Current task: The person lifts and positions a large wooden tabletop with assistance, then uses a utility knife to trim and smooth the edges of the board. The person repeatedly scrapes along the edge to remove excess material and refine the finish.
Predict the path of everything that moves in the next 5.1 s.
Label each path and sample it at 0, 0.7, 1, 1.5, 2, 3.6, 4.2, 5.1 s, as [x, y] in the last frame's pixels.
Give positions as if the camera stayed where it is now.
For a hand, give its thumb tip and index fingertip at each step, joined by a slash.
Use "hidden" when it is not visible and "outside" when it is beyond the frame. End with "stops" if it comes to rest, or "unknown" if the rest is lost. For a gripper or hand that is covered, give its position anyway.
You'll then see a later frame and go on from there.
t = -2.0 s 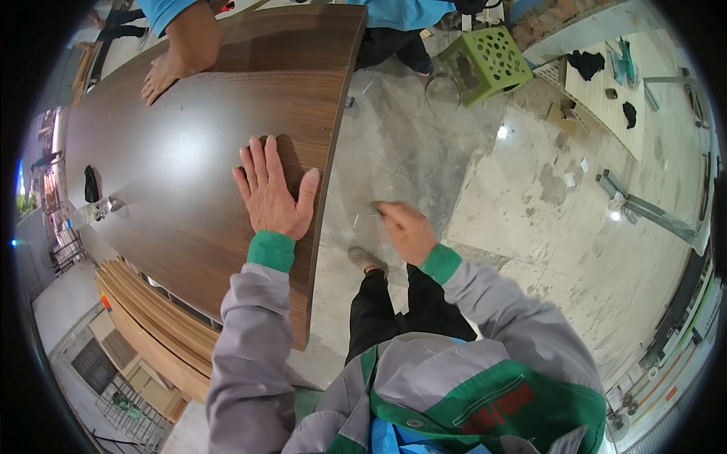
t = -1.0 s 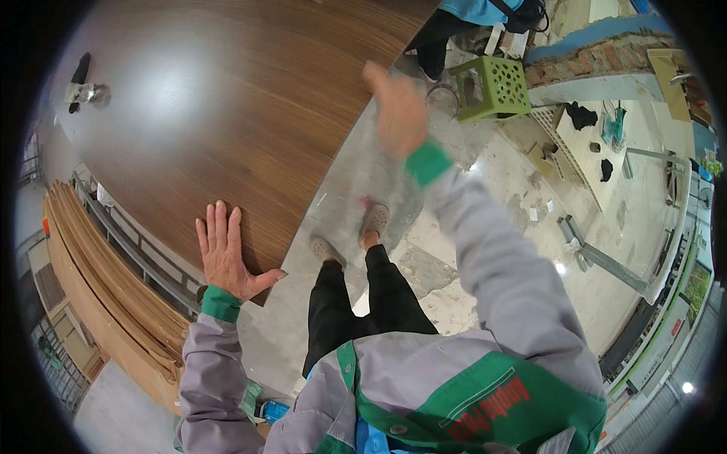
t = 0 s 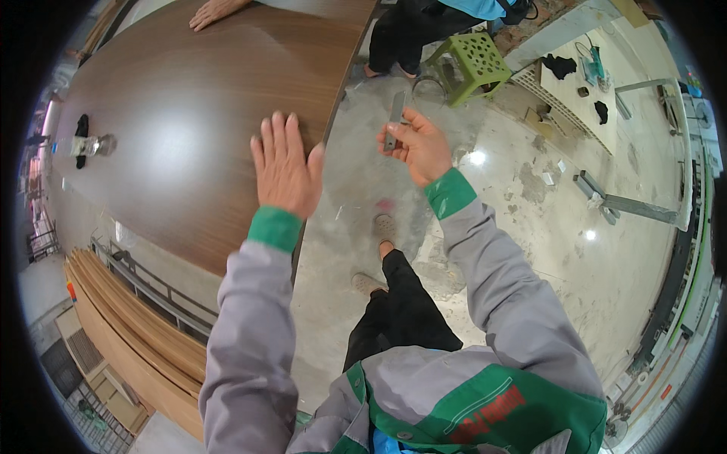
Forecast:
metal utility knife blade: [394, 121] [341, 219] [320, 261] [293, 318] [341, 303] hidden hidden hidden
left hand: [316, 150]/[288, 117] [299, 266]/[275, 234] [260, 310]/[250, 294] [285, 285]/[284, 250] [279, 285]/[294, 265] [175, 236]/[183, 209] [122, 208]/[122, 176] [115, 195]/[119, 172]
right hand: [392, 127]/[388, 110] [326, 153]/[326, 150] [319, 183]/[307, 158] [318, 310]/[306, 298] [334, 310]/[338, 303] [197, 264]/[210, 252] [160, 240]/[167, 229] [181, 240]/[188, 233]

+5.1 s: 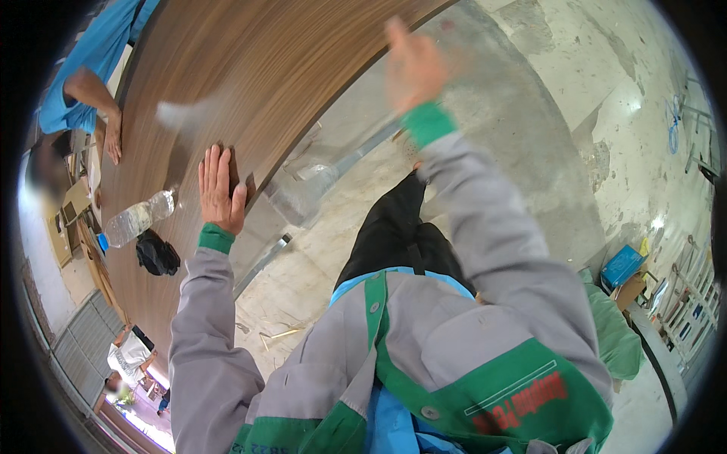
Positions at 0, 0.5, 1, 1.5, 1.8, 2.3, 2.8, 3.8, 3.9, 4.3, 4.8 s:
metal utility knife blade: hidden hidden hidden [344, 125] hidden hidden hidden hidden hidden [364, 206] [460, 115]
left hand: [240, 184]/[223, 149] [231, 175]/[220, 148] [235, 174]/[224, 147] [262, 99]/[235, 74] [267, 39]/[240, 25] [273, 36]/[253, 18] [274, 34]/[257, 15] [261, 44]/[241, 24] [262, 46]/[237, 24] [329, 107]/[325, 51] outside
right hand: [387, 50]/[385, 40] [352, 81]/[353, 69] [347, 102]/[344, 77] [324, 128]/[335, 127] [325, 153]/[334, 159] [361, 159]/[374, 176] [367, 166]/[384, 176] [313, 186]/[319, 203] [298, 189]/[305, 198] [349, 212]/[353, 204] [456, 123]/[457, 108]

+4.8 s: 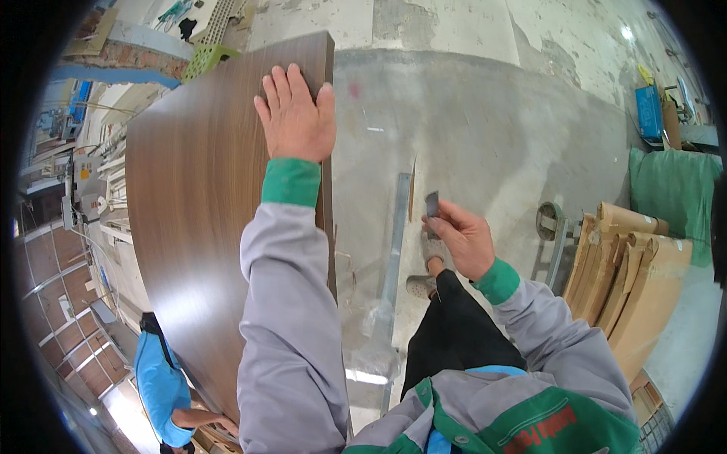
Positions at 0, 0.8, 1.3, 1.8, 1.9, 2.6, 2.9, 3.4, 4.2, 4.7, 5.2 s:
metal utility knife blade: [433, 212] [325, 94] [351, 5] [371, 26] [375, 30] hidden hidden hidden hidden hidden [381, 62]
left hand: [325, 89]/[289, 68] [207, 60]/[223, 49] [234, 45]/[243, 38] [210, 72]/[224, 58] [213, 68]/[225, 55] [340, 207]/[282, 194] [326, 219]/[286, 210] [327, 305]/[278, 291] [318, 322]/[278, 314] [329, 122]/[286, 106] [334, 74]/[270, 66]
right hand: [435, 224]/[426, 207] [346, 75]/[323, 59] [352, 26]/[335, 13] [353, 88]/[335, 78] [366, 63]/[359, 54] [359, 123]/[331, 111] [362, 97]/[337, 78] [339, 86]/[323, 72] [355, 267]/[340, 266] [438, 164]/[426, 160] [404, 62]/[393, 66]

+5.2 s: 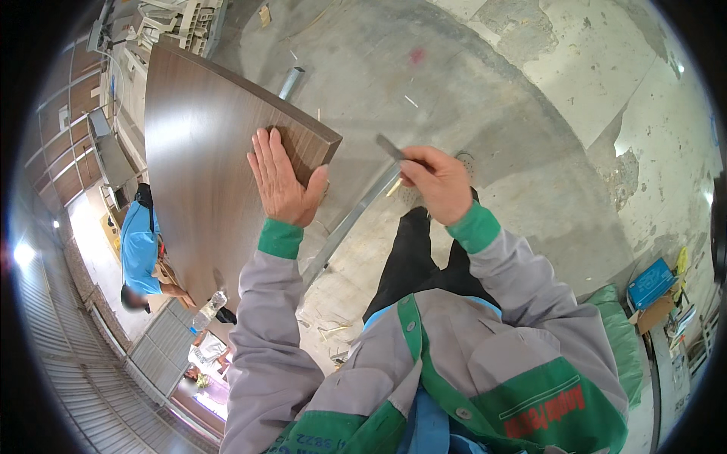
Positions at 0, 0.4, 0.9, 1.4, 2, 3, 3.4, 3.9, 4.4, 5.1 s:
metal utility knife blade: [393, 150] [347, 173] [414, 137] [411, 142] [371, 143] hidden hidden [365, 121] [322, 131] [333, 138]
left hand: [329, 164]/[275, 127] [324, 169]/[275, 133] [335, 157]/[336, 144] [327, 146]/[333, 140] [280, 89]/[276, 73] [270, 92]/[240, 67] [269, 91]/[240, 65] [267, 93]/[241, 67] [264, 96]/[244, 69] [262, 97]/[242, 71]
right hand: [408, 169]/[402, 158] [368, 159]/[358, 150] [420, 149]/[418, 149] [413, 151]/[413, 149] [384, 155]/[380, 146] [340, 130]/[322, 132] [364, 138]/[349, 135] [374, 124]/[363, 127] [328, 124]/[323, 123] [343, 137]/[334, 132]

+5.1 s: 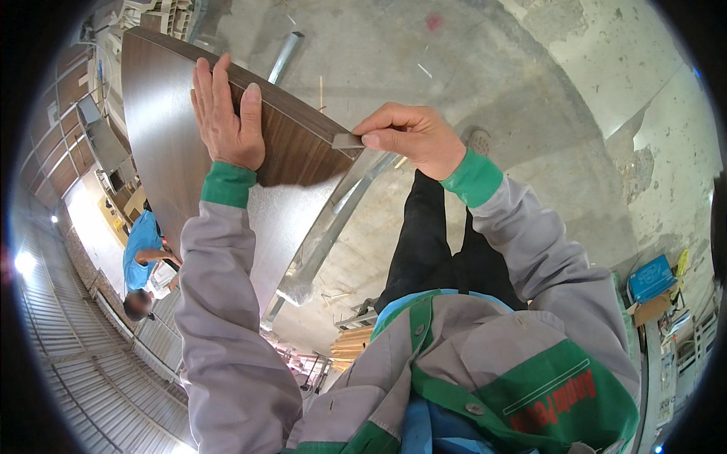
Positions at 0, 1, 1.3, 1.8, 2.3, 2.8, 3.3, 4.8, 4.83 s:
metal utility knife blade: [350, 141] [383, 141] [392, 157] [428, 169] [399, 170] [415, 187] [415, 182] [344, 156] [345, 150]
left hand: [254, 89]/[225, 56] [251, 87]/[225, 54] [255, 88]/[236, 54] [360, 142]/[359, 130] [357, 144]/[356, 114] [360, 139]/[356, 121] [343, 145]/[323, 92] [296, 91]/[274, 56] [297, 89]/[274, 55]
right hand: [363, 141]/[351, 133] [390, 136]/[375, 131] [394, 152]/[383, 147] [433, 172]/[427, 161] [402, 174]/[396, 173] [411, 186]/[404, 178] [423, 169]/[404, 175] [345, 145]/[363, 140] [345, 144]/[362, 139]

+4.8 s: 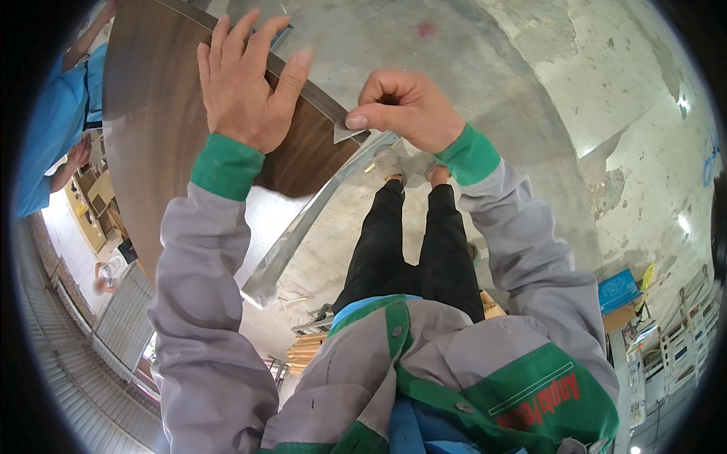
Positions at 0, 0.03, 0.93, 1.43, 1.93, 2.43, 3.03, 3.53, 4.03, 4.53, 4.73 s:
metal utility knife blade: [345, 131] [347, 124] [359, 128] [401, 99] [422, 128] [391, 119] [393, 111] [382, 156] [412, 133] [435, 117] [421, 130]
left hand: [305, 55]/[288, 17] [306, 53]/[288, 16] [309, 55]/[289, 18] [320, 71]/[298, 21] [353, 109]/[334, 86] [359, 53]/[352, 55] [315, 17]/[335, 1] [314, 20]/[325, 6] [312, 23]/[322, 12] [360, 95]/[358, 89] [358, 126]/[349, 106]
right hand: [349, 118]/[367, 117] [349, 118]/[366, 117] [358, 119]/[374, 117] [408, 102]/[396, 105] [428, 138]/[414, 124] [395, 121]/[395, 126] [405, 127]/[395, 107] [400, 131]/[379, 136] [401, 120]/[379, 124] [434, 138]/[429, 150] [422, 146]/[410, 163]

